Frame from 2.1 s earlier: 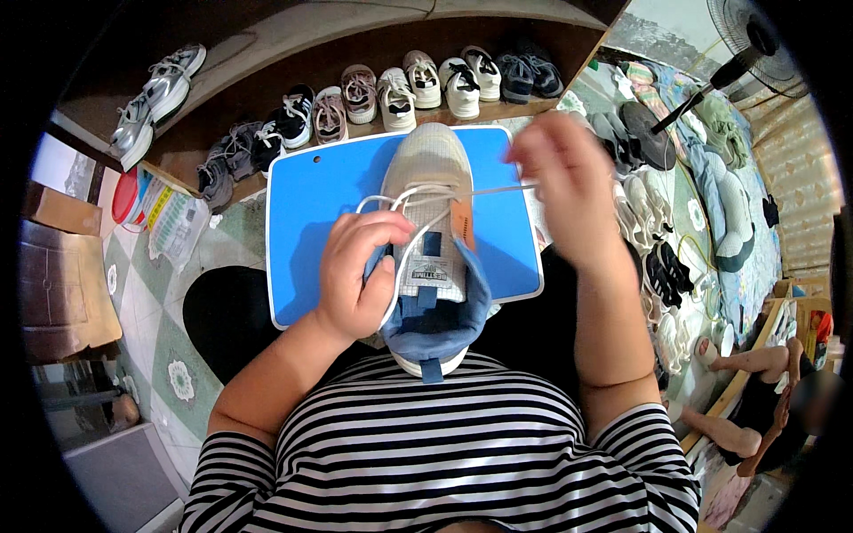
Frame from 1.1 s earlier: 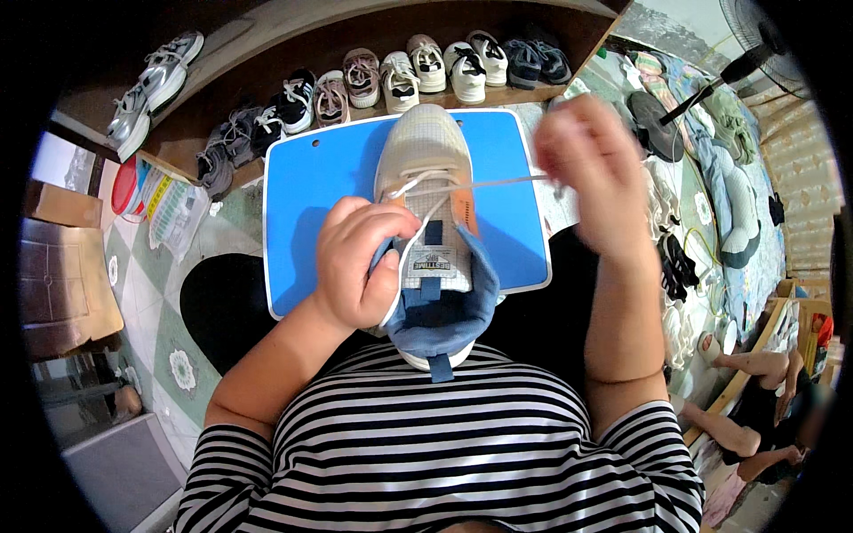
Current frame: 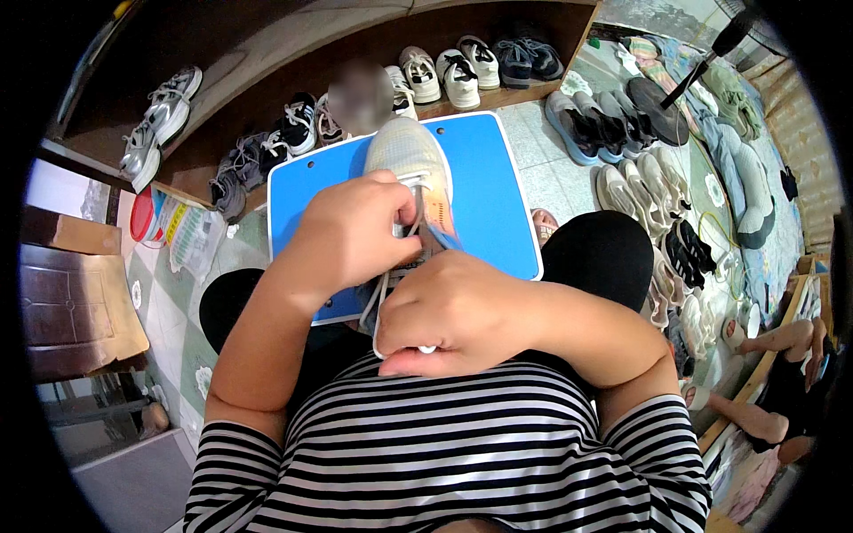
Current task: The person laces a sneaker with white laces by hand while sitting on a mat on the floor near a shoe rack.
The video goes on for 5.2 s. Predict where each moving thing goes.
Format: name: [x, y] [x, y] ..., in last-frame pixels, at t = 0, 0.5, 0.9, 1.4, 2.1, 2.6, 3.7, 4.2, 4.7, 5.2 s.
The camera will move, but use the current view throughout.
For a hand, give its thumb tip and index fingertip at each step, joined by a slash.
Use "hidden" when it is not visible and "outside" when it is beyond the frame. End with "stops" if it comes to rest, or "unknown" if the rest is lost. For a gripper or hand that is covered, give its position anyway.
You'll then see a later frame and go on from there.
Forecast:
beige sneaker with blue lining: [424, 233] [418, 234] [410, 242] [424, 254] [427, 237] [424, 237] [429, 237] [433, 234] [436, 232] [438, 241]
white shoelace: [417, 193] [407, 183] [398, 192] [466, 224] [440, 172] [433, 172] [435, 177] [446, 174] [455, 186] [453, 178]
left hand: [409, 238]/[398, 217] [151, 154]/[168, 145] [152, 214]/[166, 212] [418, 197]/[431, 181] [337, 201]/[349, 188] [290, 196]/[301, 180] [335, 192]/[337, 184] [410, 190]/[415, 177] [441, 196]/[441, 184] [435, 213]/[445, 200]
right hand: [389, 367]/[401, 351] [396, 345]/[411, 325] [487, 188]/[450, 196] [520, 146]/[496, 146] [585, 77]/[570, 96] [569, 83]/[564, 98] [548, 103]/[553, 120] [478, 188]/[479, 180] [485, 193]/[480, 191] [491, 196]/[493, 189]

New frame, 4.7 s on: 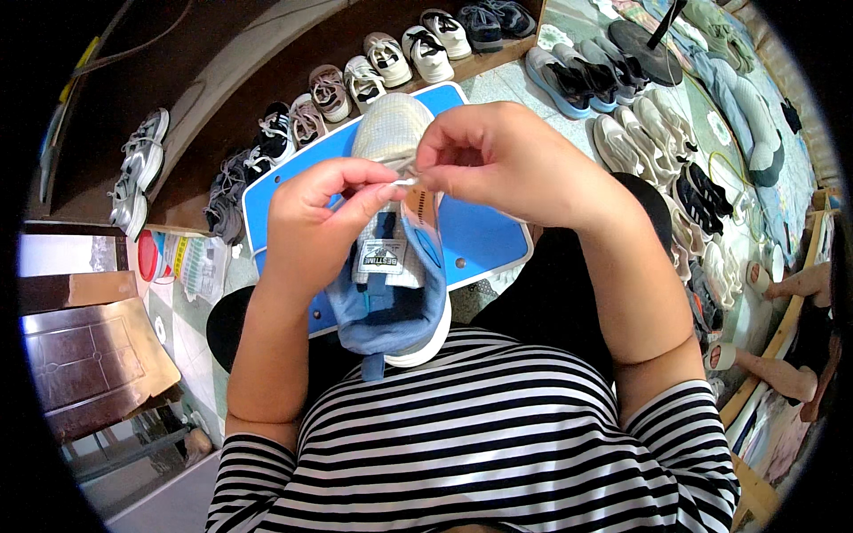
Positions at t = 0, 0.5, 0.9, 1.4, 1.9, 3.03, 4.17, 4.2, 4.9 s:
beige sneaker with blue lining: [391, 231] [404, 236] [406, 234] [403, 237] [377, 241] [372, 250] [369, 252] [369, 251] [362, 247]
white shoelace: [403, 176] [405, 165] [406, 166] [394, 165] [358, 173] [347, 187] [340, 197] [339, 197] [327, 206]
left hand: [391, 189]/[389, 177] [396, 206]/[405, 191] [400, 201]/[409, 186] [398, 198]/[400, 190] [341, 197]/[338, 198] [340, 213]/[326, 206] [348, 226]/[338, 229] [349, 226]/[339, 229] [409, 368]/[401, 343]
right hand: [434, 177]/[431, 175] [451, 177]/[454, 168] [441, 177]/[443, 166] [423, 185]/[428, 176] [410, 207]/[411, 187] [399, 209]/[404, 190] [389, 213]/[402, 198] [389, 214]/[402, 199] [399, 203]/[403, 188]

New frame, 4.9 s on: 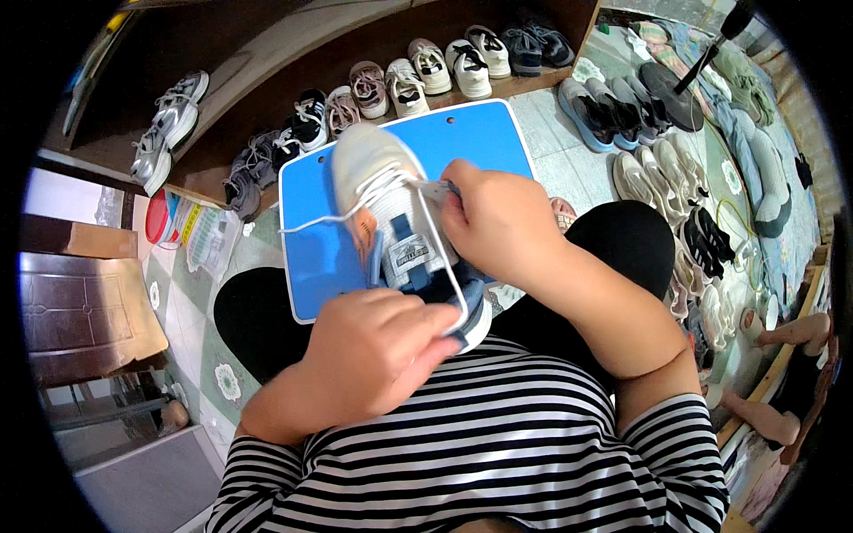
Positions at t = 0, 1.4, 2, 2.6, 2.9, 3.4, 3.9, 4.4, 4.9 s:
beige sneaker with blue lining: [404, 237] [398, 226] [399, 244] [399, 229] [399, 229] [418, 230] stops
white shoelace: [393, 188] [397, 174] [327, 197] [369, 186] [379, 180] stops
left hand: [448, 352]/[444, 328] [367, 263]/[367, 250] [270, 197]/[295, 186] [379, 216]/[375, 202] [374, 211]/[367, 202] [374, 209]/[366, 202] [384, 209]/[377, 205] [407, 244]/[374, 195] [374, 252]/[366, 193]
right hand: [451, 200]/[454, 187] [418, 134]/[412, 138] [372, 236]/[369, 219] [379, 206]/[375, 194] [396, 178]/[397, 175] [408, 204]/[407, 194] [402, 210]/[394, 201] [404, 208]/[402, 195] [398, 198]/[405, 198]

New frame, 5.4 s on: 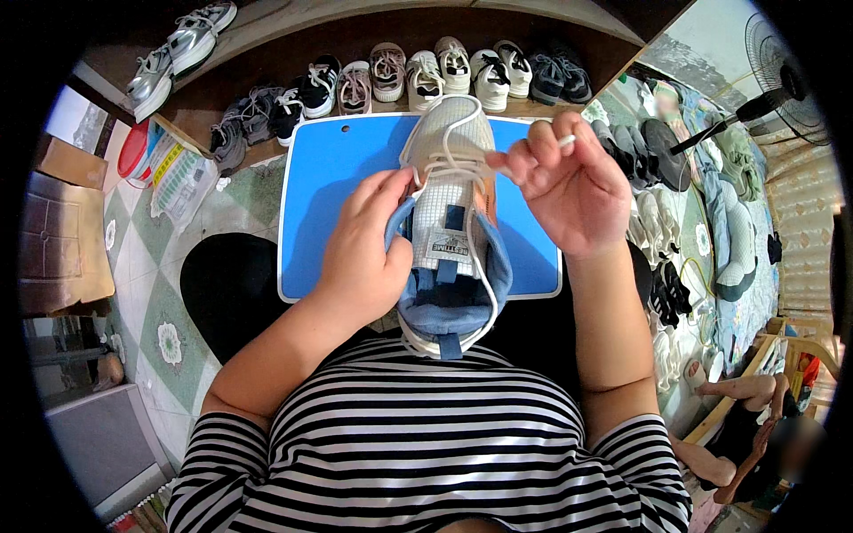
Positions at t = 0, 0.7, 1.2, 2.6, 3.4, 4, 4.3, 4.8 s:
beige sneaker with blue lining: [449, 227] [452, 228] [452, 230] [469, 229] [477, 235] [477, 235] [477, 235] [468, 234]
white shoelace: [452, 167] [456, 168] [455, 172] [483, 184] [482, 183] [598, 200] [560, 191] [493, 186]
left hand: [394, 235]/[407, 173] [392, 235]/[418, 179] [395, 237]/[421, 183] [445, 246]/[455, 223] [273, 174]/[313, 197] [529, 253]/[542, 225] [521, 210]/[524, 196] [468, 220]/[459, 207]
right hand: [584, 131]/[565, 150] [510, 165]/[515, 158] [656, 130]/[639, 121] [512, 454]/[515, 423] [715, 174]/[707, 113] [694, 162]/[678, 95] [610, 212]/[580, 114] [523, 179]/[512, 176]

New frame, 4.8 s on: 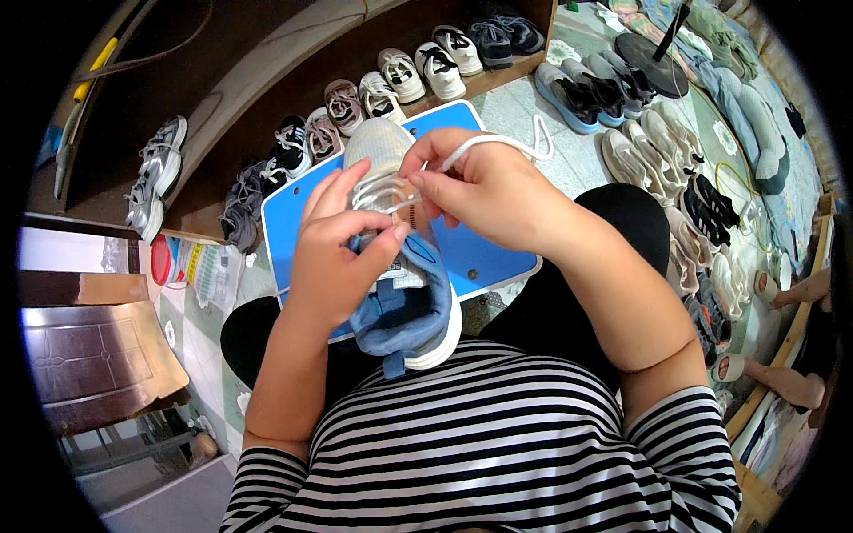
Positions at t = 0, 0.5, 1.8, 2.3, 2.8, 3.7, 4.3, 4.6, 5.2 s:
beige sneaker with blue lining: [404, 247] [398, 249] [387, 245] [383, 243] [383, 244] [378, 244] [378, 239] stops
white shoelace: [391, 197] [388, 197] [370, 197] [356, 201] [361, 195] [347, 209] [372, 187] [326, 208] [331, 200]
left hand: [395, 235]/[387, 225] [393, 233]/[396, 214] [354, 216]/[350, 219] [318, 199]/[331, 204] [324, 197]/[333, 202] [394, 362]/[385, 363] [289, 257]/[285, 258] [242, 246]/[265, 250] [342, 271]/[343, 250]
right hand: [414, 176]/[410, 177] [399, 195]/[398, 188] [411, 217]/[403, 180] [410, 217]/[399, 175] [408, 217]/[393, 171] [412, 212]/[403, 170] [412, 210]/[400, 174] [380, 210]/[379, 166] [326, 145]/[328, 145]

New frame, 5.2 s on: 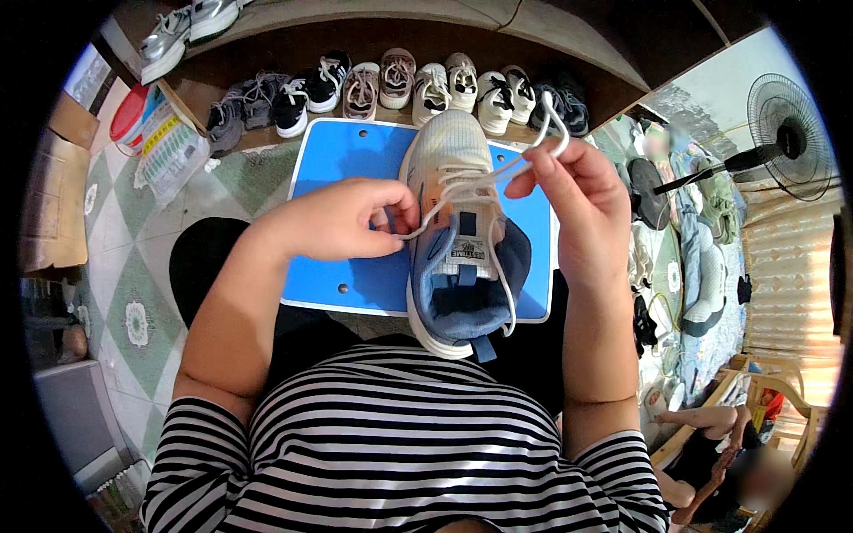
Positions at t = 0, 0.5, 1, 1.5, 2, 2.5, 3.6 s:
beige sneaker with blue lining: [460, 231] [457, 231] [455, 239] [454, 239] [447, 236] [440, 229] [441, 226]
white shoelace: [467, 187] [446, 180] [441, 186] [441, 188] [442, 186] [438, 183] [469, 192]
left hand: [402, 249]/[411, 229] [404, 183]/[408, 178] [433, 190]/[427, 173] [433, 199]/[428, 185] [438, 201]/[431, 194] [444, 247]/[431, 180] [392, 234]/[417, 183]
right hand: [542, 159]/[531, 155] [493, 188]/[486, 192] [457, 265]/[453, 213] [455, 263]/[450, 213] [458, 238]/[447, 210] [455, 216]/[451, 210] [575, 182]/[554, 205]

